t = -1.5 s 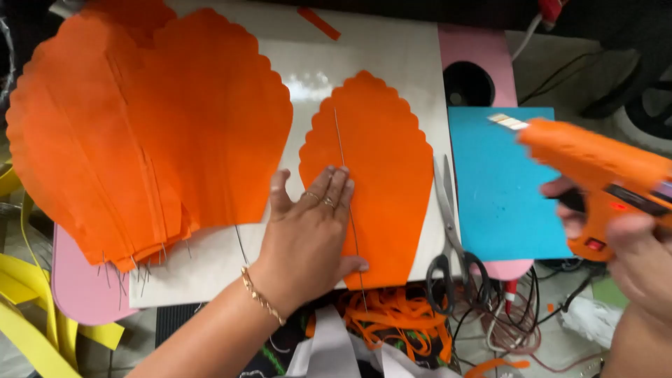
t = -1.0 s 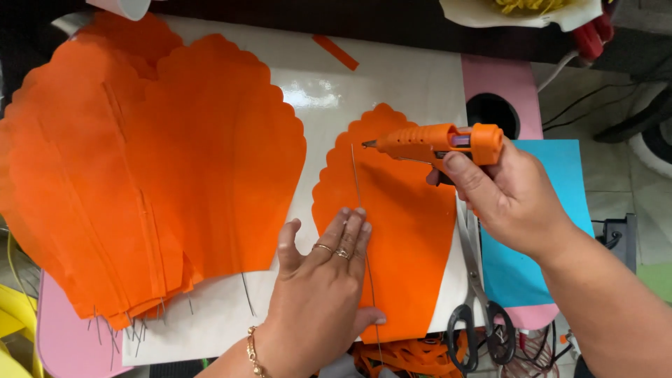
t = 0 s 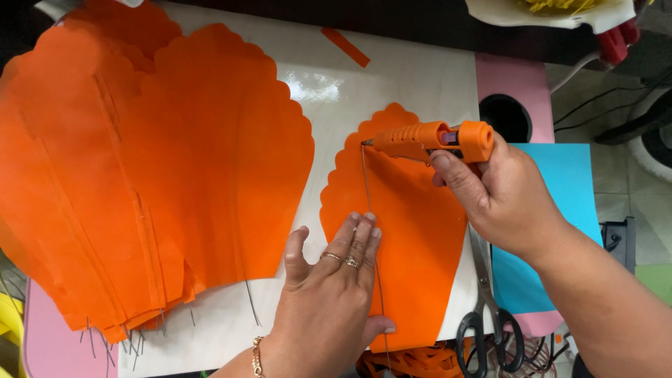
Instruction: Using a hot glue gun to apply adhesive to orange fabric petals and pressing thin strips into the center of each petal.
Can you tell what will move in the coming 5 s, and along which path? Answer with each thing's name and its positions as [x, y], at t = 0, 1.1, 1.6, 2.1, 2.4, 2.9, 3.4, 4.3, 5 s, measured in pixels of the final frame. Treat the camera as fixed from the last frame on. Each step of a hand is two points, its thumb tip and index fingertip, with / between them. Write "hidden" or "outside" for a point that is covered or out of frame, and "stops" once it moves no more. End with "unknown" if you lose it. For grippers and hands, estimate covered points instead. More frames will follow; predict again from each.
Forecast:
orange hot glue gun: [436, 141] [438, 143] [437, 142] [436, 141] [438, 139] [435, 148] [434, 160] [431, 153] [432, 149]
right hand: [443, 162]/[443, 149] [442, 165]/[448, 153] [444, 163]/[441, 151] [442, 164]/[442, 147] [443, 164]/[444, 144] [442, 171]/[444, 152] [441, 182]/[446, 151] [435, 175]/[445, 161] [435, 171]/[445, 156]

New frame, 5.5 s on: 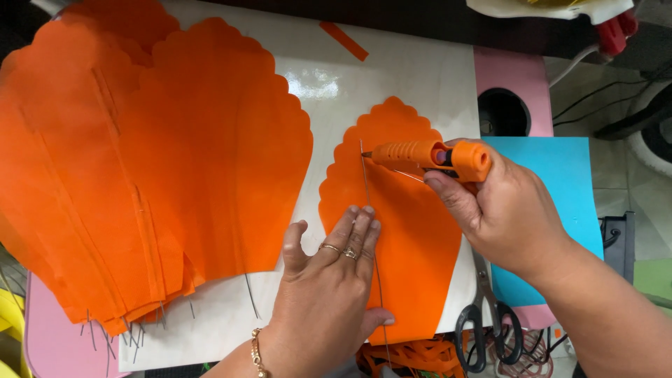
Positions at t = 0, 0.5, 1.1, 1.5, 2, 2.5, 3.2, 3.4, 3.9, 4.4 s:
orange hot glue gun: [433, 156] [433, 165] [434, 166] [428, 152] [427, 137] [436, 162] [435, 178] [437, 182] [432, 184] [433, 187]
right hand: [436, 181]/[450, 160] [435, 190]/[450, 160] [437, 190]/[453, 159] [430, 176]/[450, 157] [429, 161]/[454, 152] [439, 186]/[453, 157] [436, 203]/[452, 173] [438, 207]/[454, 177] [433, 209]/[450, 179] [434, 212]/[451, 183]

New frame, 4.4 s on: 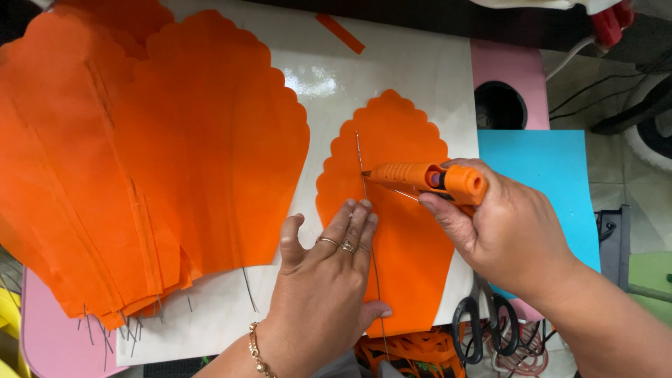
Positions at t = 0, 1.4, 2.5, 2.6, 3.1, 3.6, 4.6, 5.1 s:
orange hot glue gun: [429, 178] [432, 167] [428, 144] [428, 140] [434, 135] [439, 181] [434, 188] [440, 179]
right hand: [431, 203]/[448, 175] [435, 191]/[451, 167] [430, 166]/[455, 154] [429, 163]/[455, 150] [434, 158]/[455, 145] [441, 204]/[456, 175] [434, 210]/[453, 180] [438, 198]/[454, 168]

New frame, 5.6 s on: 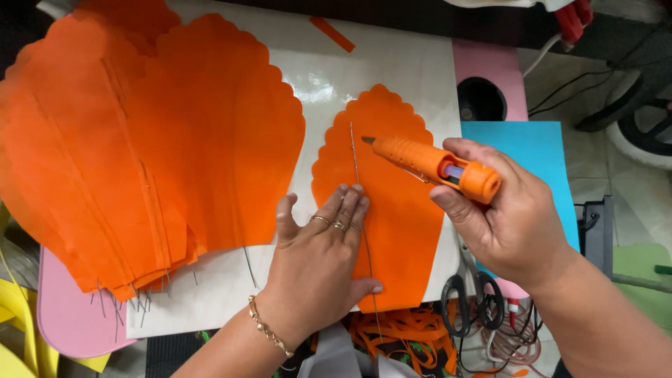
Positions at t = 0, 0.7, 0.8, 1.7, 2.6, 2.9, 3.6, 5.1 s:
orange hot glue gun: [439, 165] [544, 223] [550, 232] [514, 229] [526, 231] stops
long thin orange fabric strip: hidden hidden hidden hidden outside outside [561, 271] [379, 193]
right hand: [442, 197]/[455, 147] [589, 259]/[601, 260] [595, 280]/[606, 264] [543, 263]/[557, 244] outside outside [547, 288]/[575, 283] [373, 159]/[376, 130]

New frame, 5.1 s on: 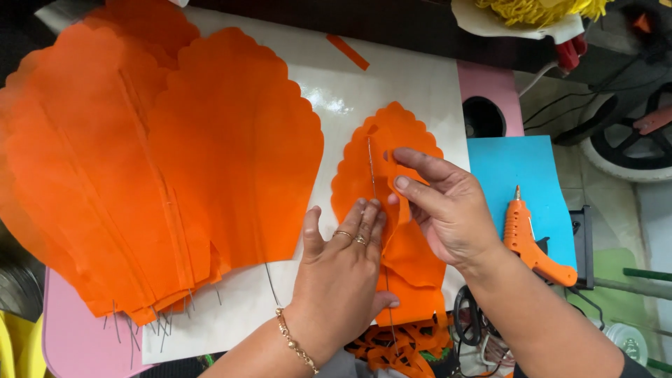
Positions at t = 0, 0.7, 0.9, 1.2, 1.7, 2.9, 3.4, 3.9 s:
long thin orange fabric strip: [402, 215] [402, 224] [402, 231] [402, 236] [401, 237] [411, 227] stops
right hand: [397, 183]/[397, 153] [395, 202]/[392, 173] [393, 211]/[389, 182] [394, 216]/[388, 189] [392, 218]/[384, 193] [389, 145]/[394, 140] [381, 145]/[386, 133] [379, 140]/[389, 127]

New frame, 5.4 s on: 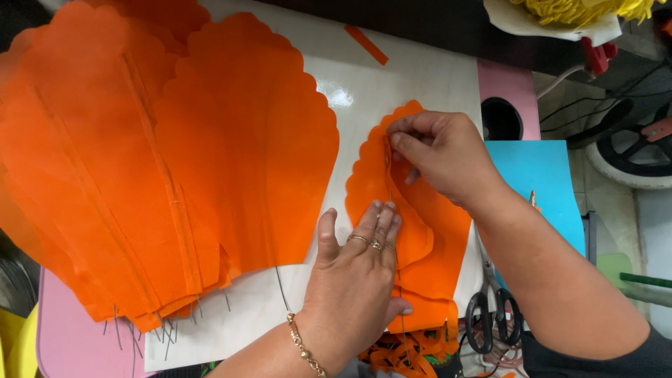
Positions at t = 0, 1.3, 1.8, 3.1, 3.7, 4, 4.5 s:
long thin orange fabric strip: [425, 231] [424, 232] [414, 226] [404, 237] [395, 232] [418, 247] [416, 246]
right hand: [394, 138]/[383, 136] [400, 136]/[400, 136] [419, 233]/[418, 217] [430, 244]/[421, 230] [404, 252]/[408, 236] [426, 192]/[423, 187] [408, 219]/[410, 207]

